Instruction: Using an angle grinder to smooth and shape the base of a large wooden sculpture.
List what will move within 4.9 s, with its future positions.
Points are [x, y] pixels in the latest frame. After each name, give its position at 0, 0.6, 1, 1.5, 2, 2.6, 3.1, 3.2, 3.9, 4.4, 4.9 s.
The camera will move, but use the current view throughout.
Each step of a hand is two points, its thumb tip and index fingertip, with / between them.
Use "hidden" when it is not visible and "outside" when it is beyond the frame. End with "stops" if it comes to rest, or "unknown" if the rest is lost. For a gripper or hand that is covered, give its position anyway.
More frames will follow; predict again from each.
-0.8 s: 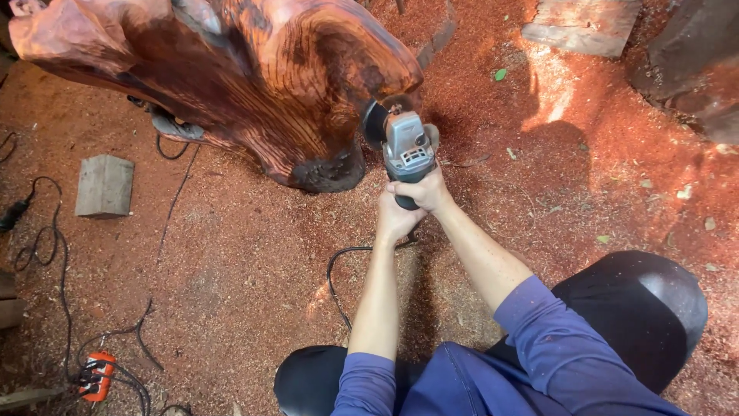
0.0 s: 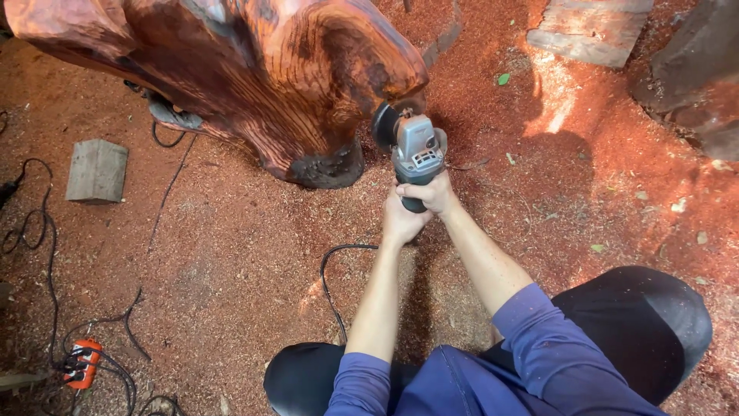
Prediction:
grey and teal angle grinder: [416, 158] [423, 165] [428, 166] [431, 167] [430, 167] [422, 176] [413, 179] [422, 169] [406, 166] [398, 165] [393, 164]
left hand: [433, 208]/[413, 185] [444, 212]/[419, 195] [455, 210]/[428, 196] [457, 209]/[431, 197] [457, 210]/[430, 198] [447, 217]/[429, 202] [444, 215]/[428, 198] [444, 215]/[427, 196] [431, 217]/[419, 195] [422, 218]/[409, 190] [426, 219]/[413, 195]
right hand: [388, 193]/[402, 173] [398, 200]/[407, 177] [409, 207]/[413, 175] [416, 210]/[418, 176] [413, 208]/[415, 174] [404, 212]/[414, 192] [402, 201]/[413, 183] [402, 202]/[413, 184] [384, 209]/[393, 192] [376, 197]/[388, 180] [372, 196]/[385, 178]

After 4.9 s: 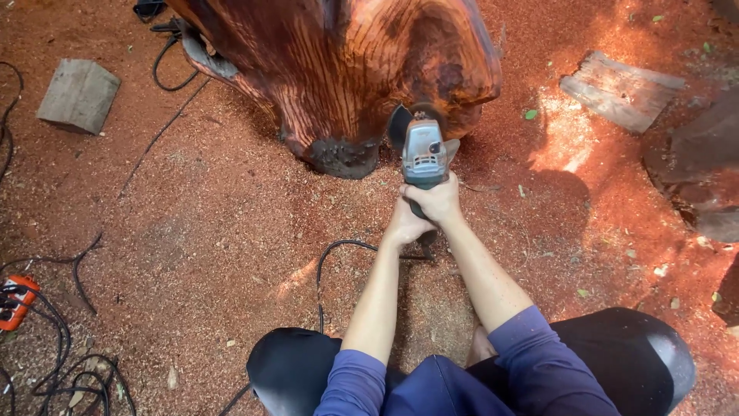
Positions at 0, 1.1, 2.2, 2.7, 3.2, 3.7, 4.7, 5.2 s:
grey and teal angle grinder: [424, 163] [427, 144] [436, 140] [437, 139] [445, 141] [457, 138] [408, 156] [417, 146]
left hand: [442, 225]/[432, 199] [452, 227]/[445, 203] [459, 228]/[455, 207] [461, 225]/[457, 202] [466, 222]/[459, 198] [463, 221]/[455, 195] [447, 216]/[436, 193] [463, 213]/[453, 197]
right hand: [397, 189]/[412, 175] [397, 173]/[413, 163] [399, 170]/[420, 163] [404, 172]/[423, 160] [415, 174]/[430, 161] [418, 170]/[435, 159] [386, 187]/[400, 173] [396, 182]/[409, 171]

